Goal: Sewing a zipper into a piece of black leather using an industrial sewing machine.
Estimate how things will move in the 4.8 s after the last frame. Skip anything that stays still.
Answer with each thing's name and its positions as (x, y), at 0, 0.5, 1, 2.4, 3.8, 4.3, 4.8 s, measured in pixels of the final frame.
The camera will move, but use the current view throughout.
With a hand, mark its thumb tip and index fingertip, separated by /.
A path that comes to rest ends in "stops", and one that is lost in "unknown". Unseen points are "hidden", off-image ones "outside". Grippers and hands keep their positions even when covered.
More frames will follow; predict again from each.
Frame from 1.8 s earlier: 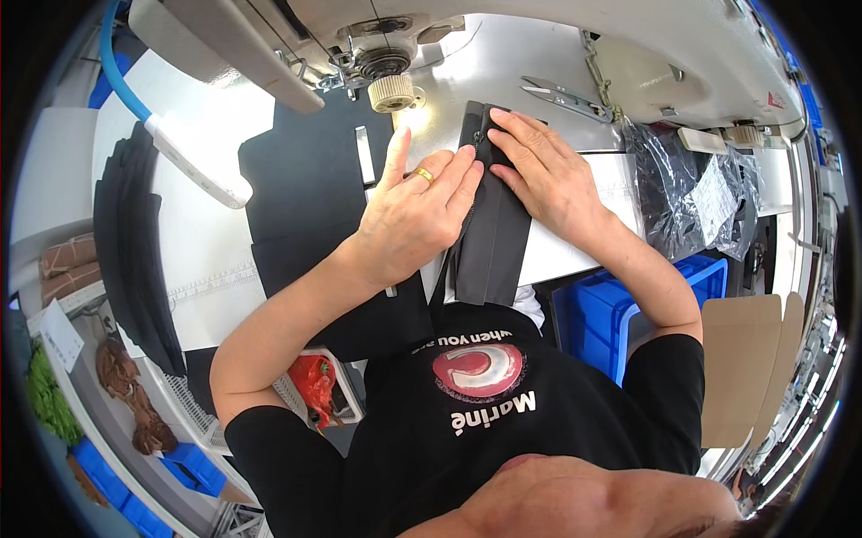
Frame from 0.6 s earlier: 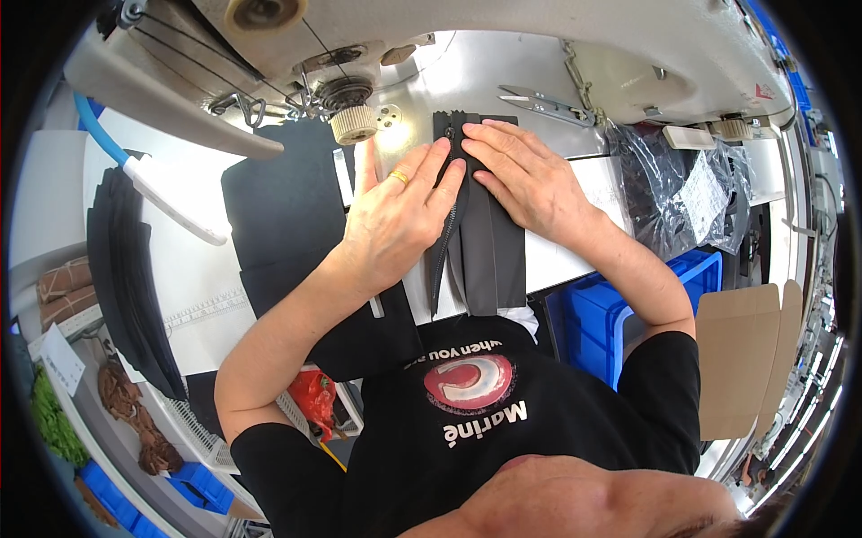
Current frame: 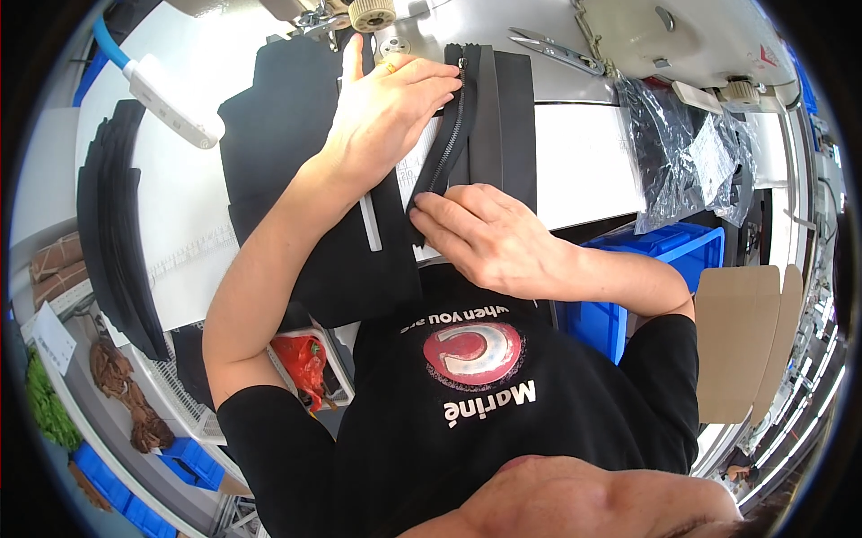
black zipper with backing strip: (482, 145) (486, 146) (491, 142) (430, 134) (398, 101) (443, 109) (484, 126)
black leather panel with sewn-in zipper: hidden hidden hidden hidden (689, 424) (719, 400) (805, 299)
right hand: (452, 258)/(439, 234) (506, 229)/(486, 210) (490, 237)/(473, 221) (409, 114)/(426, 85) (684, 421)/(681, 423) (735, 395)/(732, 395) (819, 342)/(817, 325)

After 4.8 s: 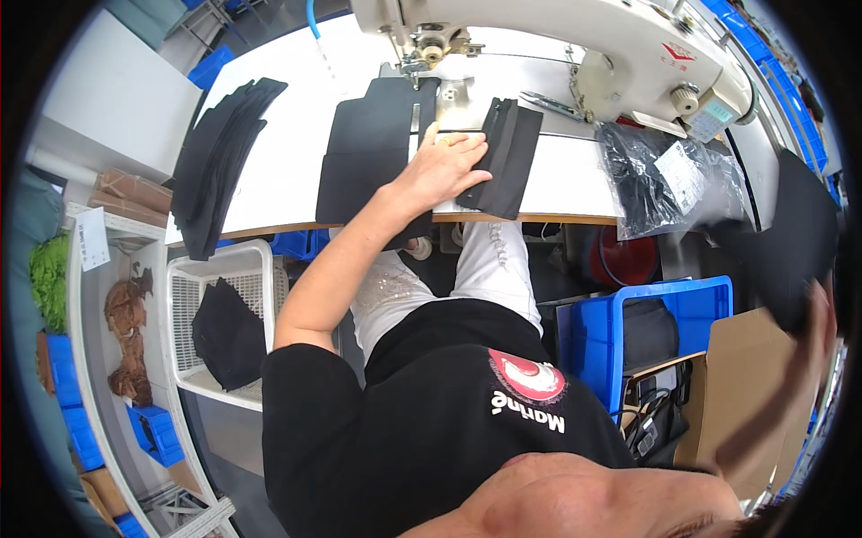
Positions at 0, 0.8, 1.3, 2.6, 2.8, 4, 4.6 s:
black zipper with backing strip: (502, 157) (529, 188) (526, 185) (479, 219) (484, 157) (494, 158) (506, 174)
black leather panel with sewn-in zipper: (788, 239) (440, 190) (398, 193) (571, 80) (776, 204) hidden hidden
left hand: (486, 176)/(480, 150) (492, 204)/(482, 173) (505, 201)/(494, 167) (435, 194)/(436, 169) (453, 172)/(458, 145) (466, 176)/(473, 147) (484, 198)/(486, 161)
right hand: (819, 266)/(815, 264) (476, 120)/(474, 122) (440, 135)/(447, 142) (588, 146)/(595, 172) (800, 291)/(780, 302) unknown

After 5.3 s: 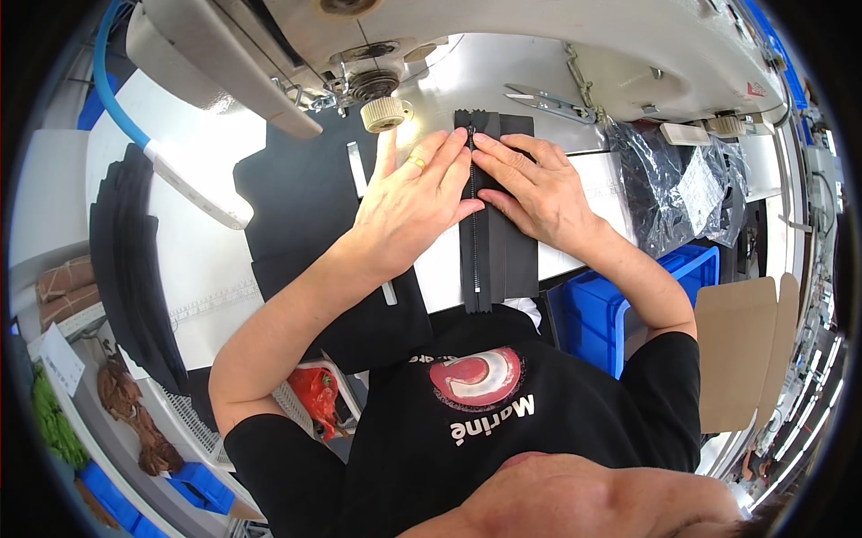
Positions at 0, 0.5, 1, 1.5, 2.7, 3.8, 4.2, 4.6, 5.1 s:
black zipper with backing strip: (494, 218) (497, 208) (433, 241) (440, 234) (442, 234) (441, 231) (440, 231) (440, 227) (438, 225)
black leather panel with slot: (321, 229) (327, 233) (317, 261) (332, 242) (333, 246) (344, 248) stops
left hand: (469, 206)/(466, 149) (415, 348)/(413, 297) (344, 357)/(354, 314) (384, 346)/(398, 308) (388, 347)/(402, 312) (350, 178)/(349, 153) (356, 176)/(349, 158) stops
right hand: (485, 193)/(480, 152) (484, 198)/(481, 150) (409, 227)/(396, 182) (416, 208)/(393, 168) (416, 197)/(389, 161) (414, 206)/(392, 164) (411, 202)/(387, 161) (416, 202)/(390, 162) (418, 209)/(391, 167)

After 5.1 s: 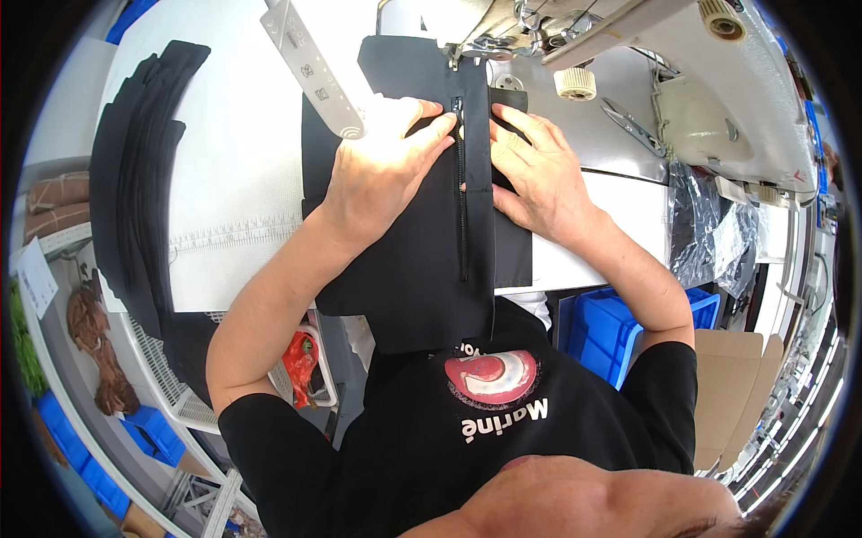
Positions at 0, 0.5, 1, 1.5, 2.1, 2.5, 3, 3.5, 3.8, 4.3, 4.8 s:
black zipper with backing strip: (505, 208) (508, 195) (507, 208) (508, 200) (509, 207) (514, 194) (515, 191) (512, 163) stops
black leather panel with slot: (408, 208) (411, 209) (410, 215) (411, 214) (411, 207) (417, 190) (417, 190) (419, 183) stops
left hand: (440, 140)/(449, 115) (447, 159)/(450, 121) (447, 159)/(455, 117) (449, 162)/(454, 116) (445, 171)/(450, 120) (451, 147)/(456, 102) (457, 150)/(459, 96) (457, 139)/(456, 90) stops
right hand: (484, 188)/(476, 138) (496, 170)/(490, 131) (471, 164)/(474, 108) (463, 206)/(475, 111) (468, 176)/(478, 109) (481, 150)/(479, 90) (472, 147)/(475, 89) unknown

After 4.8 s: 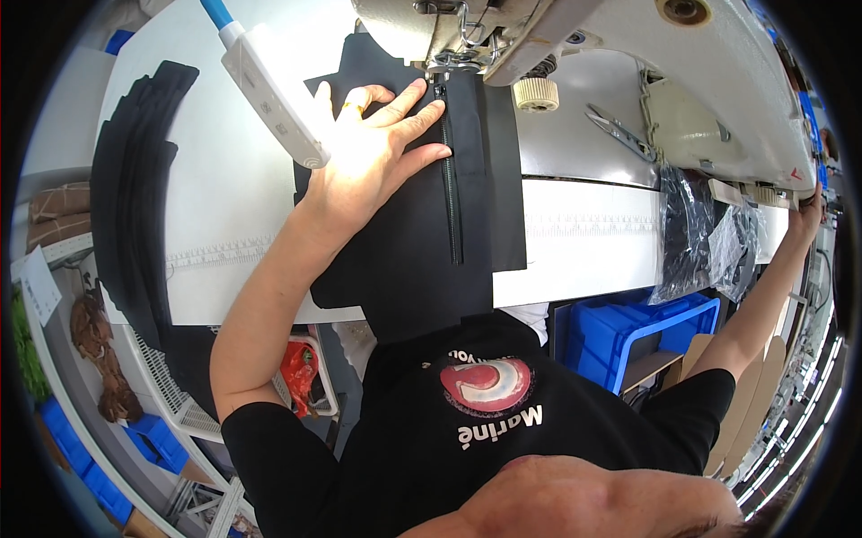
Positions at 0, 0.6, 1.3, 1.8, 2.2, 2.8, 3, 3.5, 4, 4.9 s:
black zipper with backing strip: (497, 172) (494, 182) (499, 179) (501, 187) (500, 182) (500, 176) (498, 170) (497, 169) (496, 162) (476, 173)
black leather panel with slot: (403, 196) (400, 200) (404, 196) (405, 199) (404, 196) (403, 188) (400, 185) (398, 183) (396, 176) (442, 167)
left hand: (438, 154)/(433, 103) (441, 154)/(435, 106) (437, 151)/(436, 102) (438, 163)/(439, 110) (438, 154)/(438, 105) (434, 146)/(437, 103) (433, 143)/(437, 101) (425, 143)/(428, 106) (449, 307)/(442, 239) (396, 171)/(437, 135)
right hand: (817, 182)/(808, 168) (507, 141)/(511, 82) (452, 131)/(461, 84) (463, 124)/(449, 100) (463, 116)/(452, 94) (462, 112)/(456, 92) (474, 111)/(465, 97) (491, 111)/(476, 88) (482, 274)/(463, 254) (482, 242)/(472, 235)

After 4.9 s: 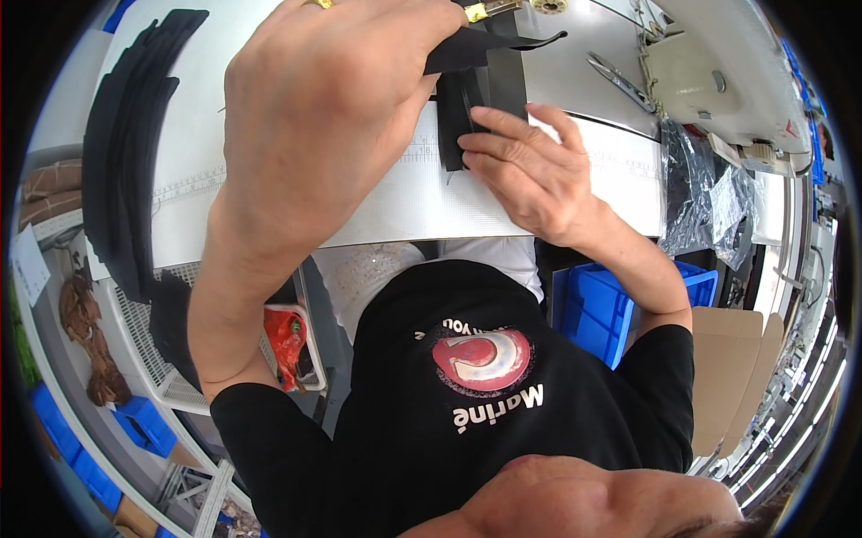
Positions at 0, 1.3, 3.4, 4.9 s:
black zipper with backing strip: (482, 94) (501, 98) (498, 83) (491, 49)
black leather panel with slot: (458, 48) (402, 105) (404, 122) (394, 30)
left hand: (411, 53)/(455, 18) (431, 210)/(446, 179) (429, 96)/(436, 67) (436, 102)/(438, 68)
right hand: (487, 165)/(478, 154) (454, 239)/(455, 214) (482, 181)/(456, 150) (468, 93)/(448, 55)

